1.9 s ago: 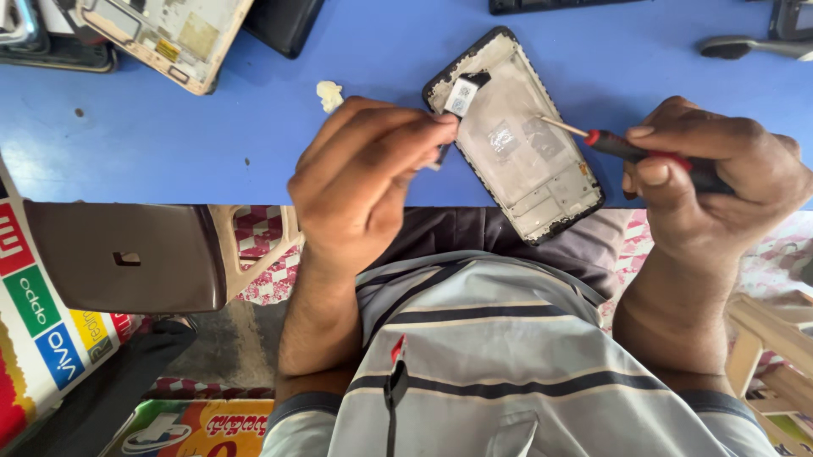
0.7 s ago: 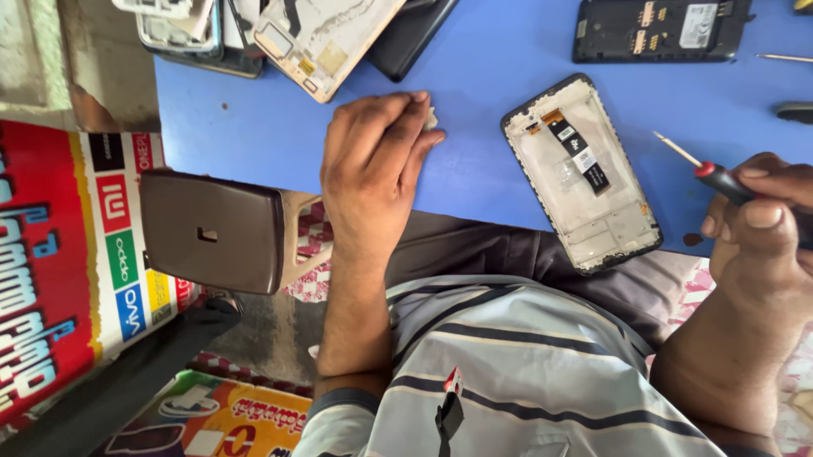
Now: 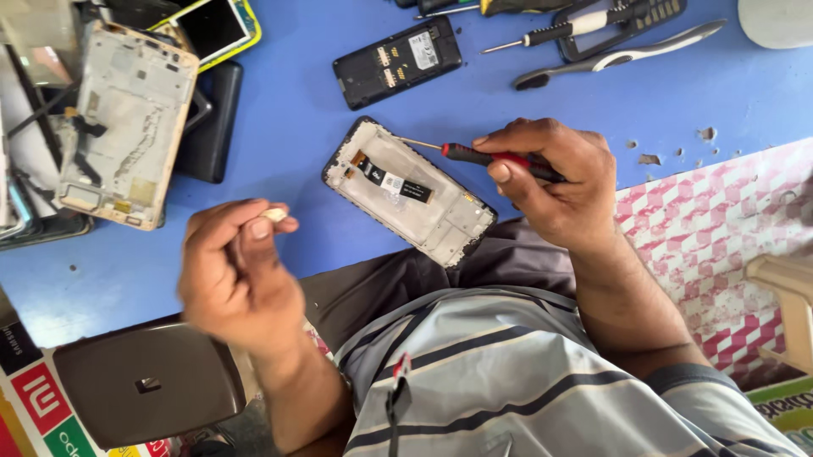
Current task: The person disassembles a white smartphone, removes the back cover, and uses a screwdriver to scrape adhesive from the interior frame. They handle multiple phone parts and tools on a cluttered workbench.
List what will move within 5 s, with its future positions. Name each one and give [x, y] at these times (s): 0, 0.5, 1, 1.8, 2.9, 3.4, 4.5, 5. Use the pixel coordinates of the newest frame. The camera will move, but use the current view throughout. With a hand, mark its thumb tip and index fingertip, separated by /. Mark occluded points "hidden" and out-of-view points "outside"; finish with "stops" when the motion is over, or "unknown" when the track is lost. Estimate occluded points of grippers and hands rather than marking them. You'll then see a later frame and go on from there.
red and black screwdriver: [473, 155] [480, 137] [475, 141] [490, 146] [490, 141] stops
small white lump: [274, 215] [284, 200] [290, 214] [299, 210] hidden hidden [234, 218] hidden
left hand: [258, 210]/[262, 209] [272, 203]/[271, 191] [301, 207]/[287, 206] [307, 210]/[295, 210] [257, 211]/[262, 234] [286, 218]/[270, 195] [255, 217]/[241, 181] [260, 222]/[259, 210]
right hand: [489, 162]/[493, 145] [497, 141]/[497, 127] [492, 145]/[492, 132] [508, 144]/[507, 141] [512, 140]/[511, 141] [509, 141]/[507, 141] [506, 137]/[501, 137] [506, 135]/[502, 136]

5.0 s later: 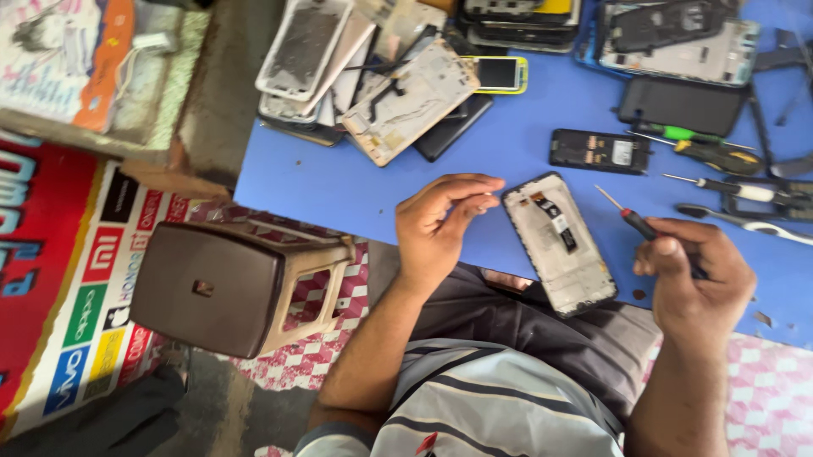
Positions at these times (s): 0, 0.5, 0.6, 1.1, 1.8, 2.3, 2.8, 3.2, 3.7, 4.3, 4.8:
red and black screwdriver: [645, 228] [637, 230] [634, 230] [636, 229] [638, 226] [637, 228] [638, 231] [649, 231] [727, 201] [741, 235] [699, 223]
left hand: [481, 192]/[487, 185] [491, 198]/[503, 187] [494, 203]/[504, 192] [494, 202]/[490, 208] [505, 204]/[508, 199] [521, 225]/[508, 229] outside [644, 65]/[649, 39] [646, 80]/[631, 76] [565, 202]/[562, 159] [541, 217]/[548, 192]
right hand: [662, 232]/[654, 233] [656, 238]/[650, 228] [655, 239]/[649, 229] [653, 241]/[648, 230] [655, 237]/[650, 227] [653, 238]/[645, 224] [652, 240]/[646, 226] [666, 245]/[660, 230] [709, 238]/[706, 214] [730, 263]/[750, 243] [682, 242]/[673, 237]

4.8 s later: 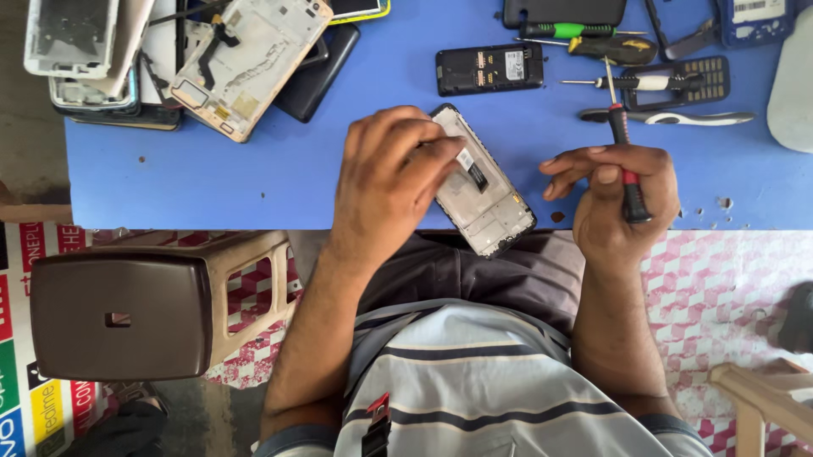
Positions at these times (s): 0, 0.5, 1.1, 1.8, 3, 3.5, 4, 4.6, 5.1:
red and black screwdriver: [622, 140] [599, 147] [598, 142] [588, 141] [580, 143] [577, 135] [585, 137] [606, 133] [623, 135]
yellow keypad phone: [356, 9] [356, 9] [356, 9] [356, 9] outside outside [407, 6] [489, 32] [539, 159]
gold-edged white phone frame: [252, 57] [252, 57] [252, 57] [252, 57] [252, 57] [220, 37] [268, 24] [369, 114] [369, 114]
left hand: [459, 167]/[458, 139] [447, 169]/[468, 137] [471, 184]/[465, 149] [477, 194]/[464, 141] outside outside [400, 38]/outside [502, 83]/outside [521, 190]/[550, 101]
right hand: [608, 166]/[599, 159] [579, 167]/[576, 165] [579, 163]/[573, 157] [566, 163]/[561, 154] [555, 163]/[551, 155] [555, 160]/[550, 151] [556, 155]/[552, 143] [574, 159]/[571, 141] [583, 169]/[600, 138]

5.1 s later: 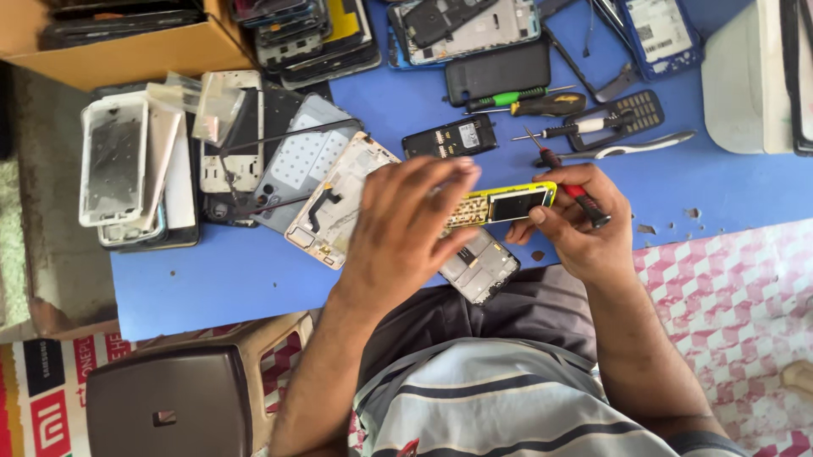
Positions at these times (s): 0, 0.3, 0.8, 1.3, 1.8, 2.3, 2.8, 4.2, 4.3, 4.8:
red and black screwdriver: [561, 175] [558, 176] [540, 187] [541, 180] [548, 198] [553, 200] hidden hidden hidden [698, 358]
yellow keypad phone: [498, 206] [495, 213] [483, 226] [351, 178] [299, 132] [320, 146] [320, 146] [269, 106] [260, 111] [278, 125]
gold-edged white phone frame: [343, 201] [343, 201] [343, 201] [343, 201] [343, 201] [343, 201] [324, 214] [267, 154] [260, 159] [274, 182]
thin black phone bezel: [286, 163] [286, 163] [286, 163] [286, 163] [286, 163] [286, 163] [286, 163] [308, 140] [301, 143] [319, 149]
left hand: [477, 240]/[474, 172] [467, 253]/[451, 195] [467, 255]/[471, 220] [361, 202]/[350, 175] [304, 173]/[300, 124] [316, 186]/[312, 162] [405, 276]/[392, 238] [300, 173]/[246, 126] [296, 176]/[245, 135] [316, 249]/[287, 231]
right hand: [535, 209]/[544, 180] [534, 206]/[539, 176] [519, 224]/[524, 190] [531, 202]/[525, 187] [525, 208]/[516, 189] [530, 225]/[521, 207] [625, 298]/[629, 277] [675, 356]/[652, 314] [684, 360]/[658, 317] [691, 368]/[658, 319]

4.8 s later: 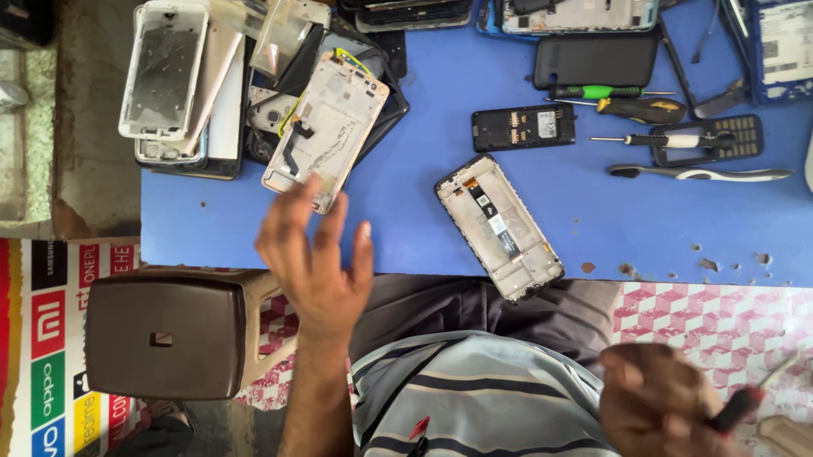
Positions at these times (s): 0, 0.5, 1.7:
red and black screwdriver: [747, 401] [656, 318] [569, 180]
left hand: [367, 212]/[342, 187] [488, 280]/[473, 248] [465, 195]/[452, 150]
right hand: [738, 410]/[708, 351] [683, 366]/[645, 285] [550, 198]/[557, 168]

